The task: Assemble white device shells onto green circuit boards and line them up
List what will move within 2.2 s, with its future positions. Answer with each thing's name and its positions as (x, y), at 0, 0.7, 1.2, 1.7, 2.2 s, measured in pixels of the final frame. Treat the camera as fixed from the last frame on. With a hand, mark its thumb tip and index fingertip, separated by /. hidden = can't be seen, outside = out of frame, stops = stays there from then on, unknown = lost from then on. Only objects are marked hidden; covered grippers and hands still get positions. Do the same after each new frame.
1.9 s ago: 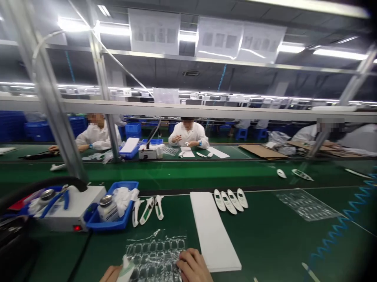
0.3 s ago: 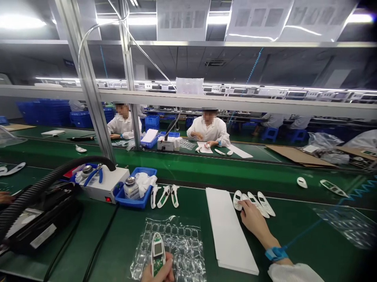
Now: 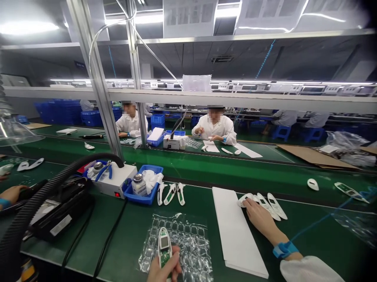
white device body with green circuit board: hidden (173, 245) (187, 203) stops
white front shell with buttons: (246, 200) (187, 255) (197, 212) (198, 209) (199, 213)
right hand: (251, 208)/(245, 206) (200, 259)/(194, 257) (208, 226)/(206, 232) (207, 226)/(205, 232) (212, 212)/(213, 219)

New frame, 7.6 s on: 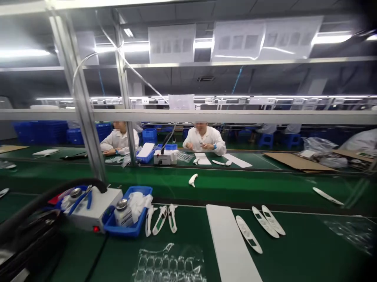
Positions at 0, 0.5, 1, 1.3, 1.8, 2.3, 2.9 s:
white device body with green circuit board: hidden hidden hidden (214, 264) (218, 271) (218, 270) outside
white front shell with buttons: hidden hidden hidden (222, 281) outside outside outside

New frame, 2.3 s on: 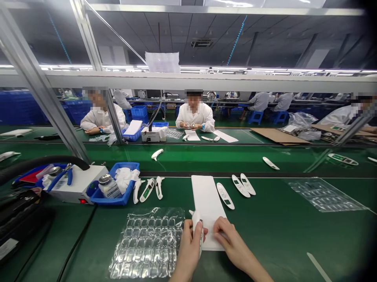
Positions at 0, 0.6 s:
white device body with green circuit board: (195, 225) (183, 242)
white front shell with buttons: (200, 233) (188, 245)
left hand: (199, 220)/(200, 227) (179, 225)/(190, 236)
right hand: (216, 231)/(218, 238) (190, 225)/(192, 237)

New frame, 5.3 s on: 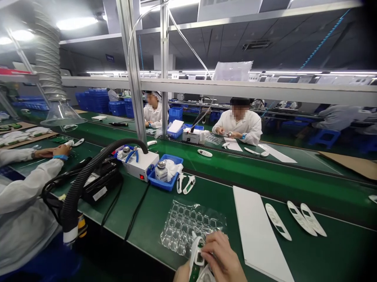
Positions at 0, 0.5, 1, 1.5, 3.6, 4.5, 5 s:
white device body with green circuit board: hidden hidden hidden (177, 226) outside outside outside
white front shell with buttons: (206, 273) (199, 256) (193, 243) (189, 231) (87, 275) outside outside
right hand: (204, 251)/(202, 259) (220, 260)/(220, 272) (221, 254)/(218, 257) (216, 218)/(216, 223) (87, 254)/(84, 272) (81, 258)/outside unknown

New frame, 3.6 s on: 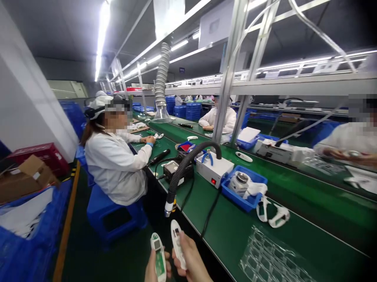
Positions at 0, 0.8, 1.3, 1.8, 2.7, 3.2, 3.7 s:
white device body with green circuit board: (158, 257) (161, 250) (188, 274) (194, 278) (171, 262) (200, 278) outside
white front shell with buttons: (178, 244) (173, 246) (192, 267) outside (189, 258) (213, 278) outside
left hand: (152, 241)/(160, 247) (158, 235)/(169, 249) (185, 257)/(194, 255) (201, 266)/(205, 280) (167, 240)/(179, 257) (201, 258)/(206, 265) outside/(238, 280)
right hand: (181, 228)/(174, 239) (175, 227)/(170, 247) unknown

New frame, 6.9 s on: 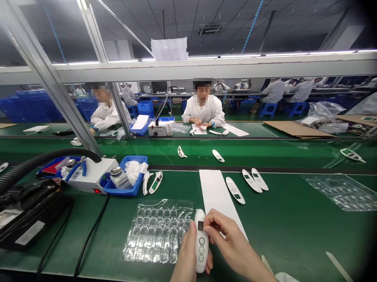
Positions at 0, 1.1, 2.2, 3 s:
white device body with green circuit board: (197, 238) (193, 236) (223, 147) (223, 147)
white front shell with buttons: (201, 240) (198, 239) (223, 145) (223, 145)
white device body with green circuit board: (182, 152) (182, 152) (159, 150) (167, 200)
white front shell with buttons: (218, 155) (218, 155) (190, 152) (182, 218)
left hand: (191, 218)/(208, 238) (193, 227)/(201, 237) (160, 152)/(160, 150) (184, 208)/(184, 203)
right hand: (206, 224)/(208, 235) (196, 223)/(195, 226) (191, 157)/(193, 156) (187, 194)/(190, 202)

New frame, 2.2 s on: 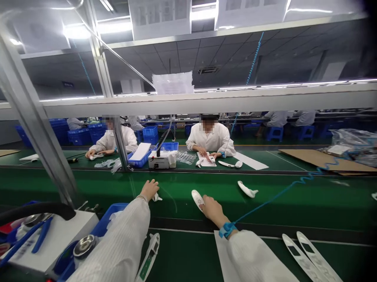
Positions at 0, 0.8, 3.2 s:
white device body with green circuit board: (156, 196) outside outside
white front shell with buttons: (199, 201) outside outside
left hand: (159, 195)/(159, 191) outside outside
right hand: (200, 205)/(203, 202) outside outside

